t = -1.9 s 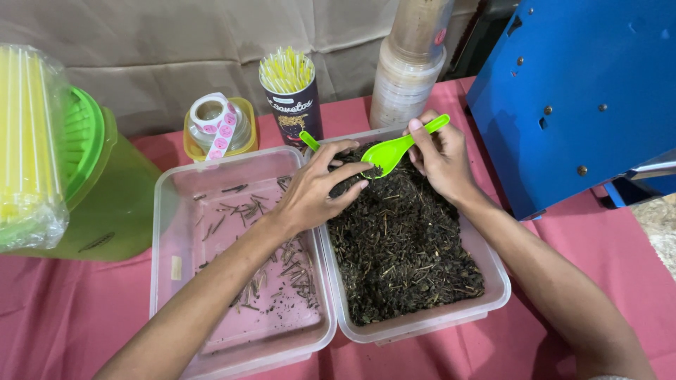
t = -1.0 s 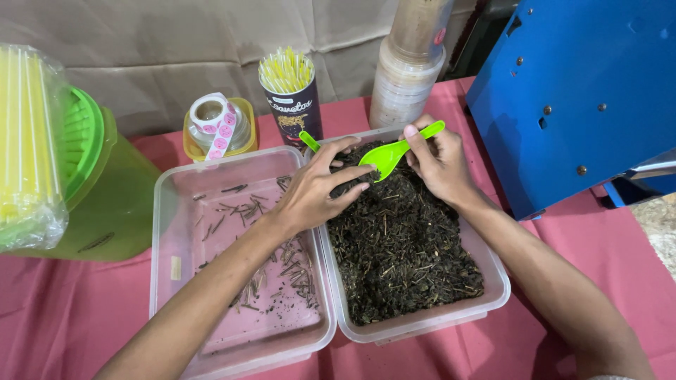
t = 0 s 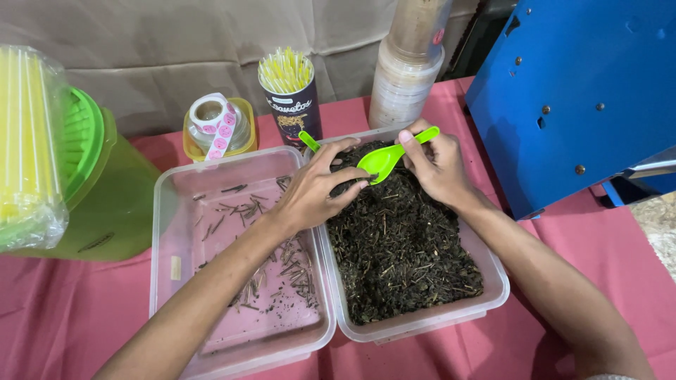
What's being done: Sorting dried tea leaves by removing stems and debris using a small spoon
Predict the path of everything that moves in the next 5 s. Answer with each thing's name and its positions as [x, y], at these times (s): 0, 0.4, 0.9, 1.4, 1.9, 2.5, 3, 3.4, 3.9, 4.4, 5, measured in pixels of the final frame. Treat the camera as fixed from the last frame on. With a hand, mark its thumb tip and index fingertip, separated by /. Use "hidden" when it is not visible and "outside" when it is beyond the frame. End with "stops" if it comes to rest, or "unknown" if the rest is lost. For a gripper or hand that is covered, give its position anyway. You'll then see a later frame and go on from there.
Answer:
green plastic spoon: [393, 153] [398, 145] [396, 149] [399, 132] [387, 150] [395, 153] [399, 147] [399, 146] [399, 147] [399, 147] [394, 152]
left hand: [363, 184]/[368, 175] [356, 180]/[362, 167] [362, 183]/[372, 172] [353, 178]/[358, 171] [351, 182]/[353, 181] [352, 178]/[359, 172] [357, 180]/[370, 164] [359, 182]/[370, 166] [365, 193]/[368, 170] [367, 193]/[372, 173] [373, 201]/[382, 167]
right hand: [405, 133]/[397, 142] [416, 123]/[406, 134] [411, 127]/[404, 136] [413, 123]/[407, 128] [388, 144]/[392, 153] [398, 134]/[398, 150] [409, 128]/[399, 140] [412, 126]/[400, 137] [412, 126]/[401, 136] [412, 126]/[402, 138] [401, 133]/[395, 145]

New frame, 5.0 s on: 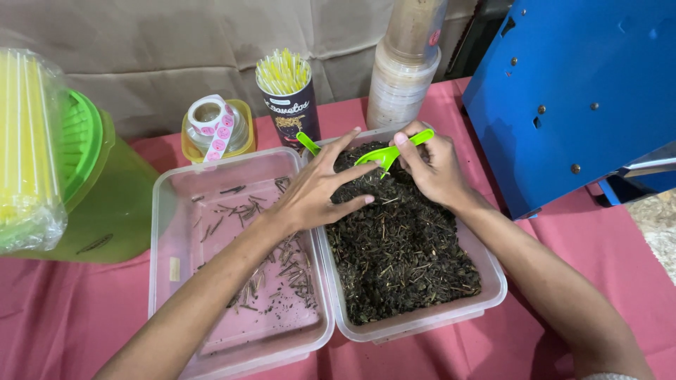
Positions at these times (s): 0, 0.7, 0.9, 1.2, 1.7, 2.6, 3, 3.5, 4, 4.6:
left hand: [371, 201]/[380, 167] [360, 189]/[371, 170] [360, 185]/[374, 174] [358, 183]/[370, 173] [356, 191]/[377, 180] [361, 194]/[374, 190] [360, 193]/[368, 192] [354, 195]/[364, 193] [350, 187]/[359, 185] [360, 181]/[364, 178]

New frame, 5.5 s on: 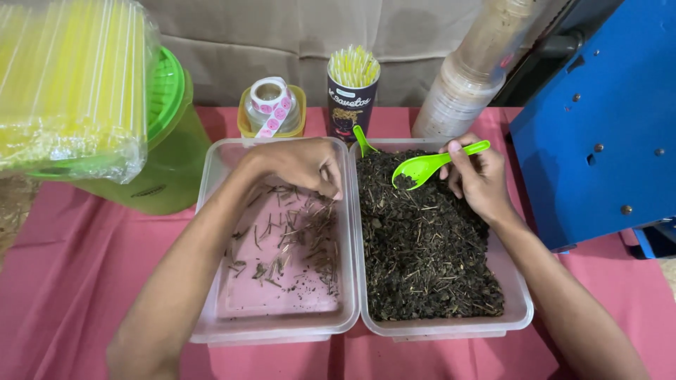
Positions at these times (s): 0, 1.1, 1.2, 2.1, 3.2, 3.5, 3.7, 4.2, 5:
left hand: [335, 198]/[340, 202] [387, 188]/[399, 183] [396, 189]/[409, 177] [404, 188]/[414, 183] [400, 192]/[410, 175] [403, 190]/[411, 180] [399, 190]/[408, 183] [403, 190]/[409, 185] [394, 187]/[398, 184]

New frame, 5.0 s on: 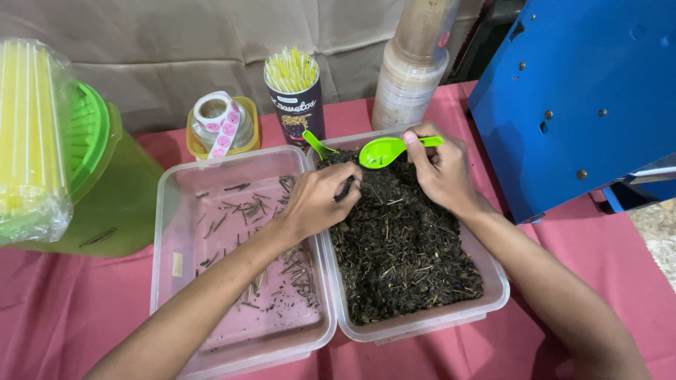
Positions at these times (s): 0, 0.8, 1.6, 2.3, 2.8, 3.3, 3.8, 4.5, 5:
green plastic spoon: [396, 147] [400, 166] [388, 155] stops
left hand: [355, 188]/[358, 184] [342, 186]/[342, 178] [347, 186]/[349, 181] [358, 189]/[358, 183] [354, 180]/[368, 167] [355, 187]/[357, 179] [366, 189]/[372, 177] [369, 196]/[373, 188] [360, 185]/[366, 175]
right hand: [410, 135]/[404, 141] [405, 143]/[410, 160] [394, 145]/[387, 153] [400, 136]/[395, 151] stops

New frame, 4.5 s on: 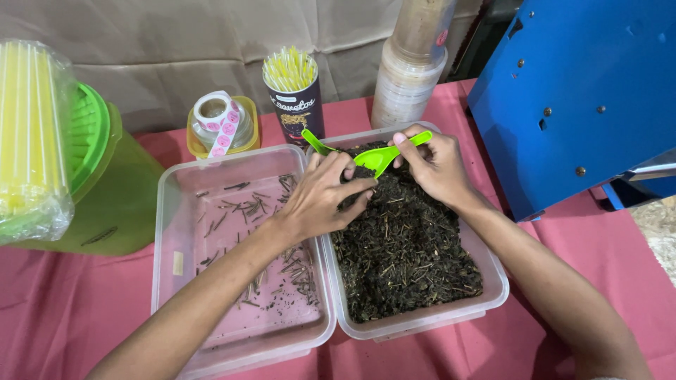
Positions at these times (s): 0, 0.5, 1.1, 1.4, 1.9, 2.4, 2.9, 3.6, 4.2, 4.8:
left hand: [368, 195]/[372, 187] [359, 184]/[364, 174] [363, 191]/[367, 185] [366, 196]/[366, 196] [356, 183]/[362, 173] [360, 183]/[361, 173] [360, 183]/[363, 179] [361, 181]/[367, 173] [348, 189]/[363, 172] [358, 185]/[363, 176]

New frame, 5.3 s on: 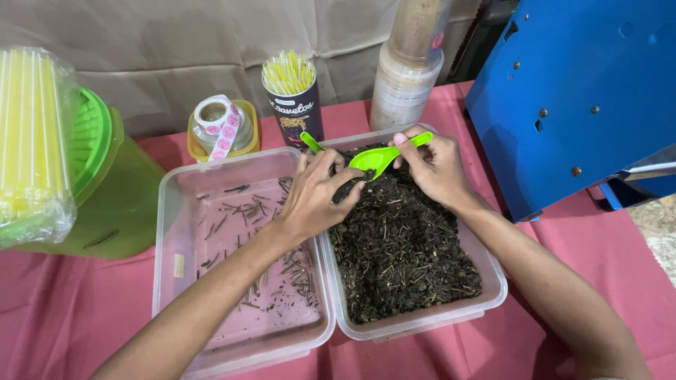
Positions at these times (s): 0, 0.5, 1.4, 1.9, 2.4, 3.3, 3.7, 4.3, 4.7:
green plastic spoon: [390, 154] [390, 152] [390, 155] [389, 154] [392, 151] [390, 158] [381, 165] stops
left hand: [358, 184]/[360, 178] [352, 177]/[346, 181] [353, 177]/[358, 177] [355, 179]/[357, 179] [354, 178]/[356, 177] [355, 187]/[354, 187] [330, 195]/[328, 194] [300, 215]/[302, 211] [336, 190]/[335, 191]
right hand: [399, 134]/[392, 148] [402, 135]/[394, 145] [399, 139]/[392, 150] [399, 136]/[393, 149] [405, 134]/[397, 145] [400, 141]/[393, 153] [396, 148]/[387, 157] stops

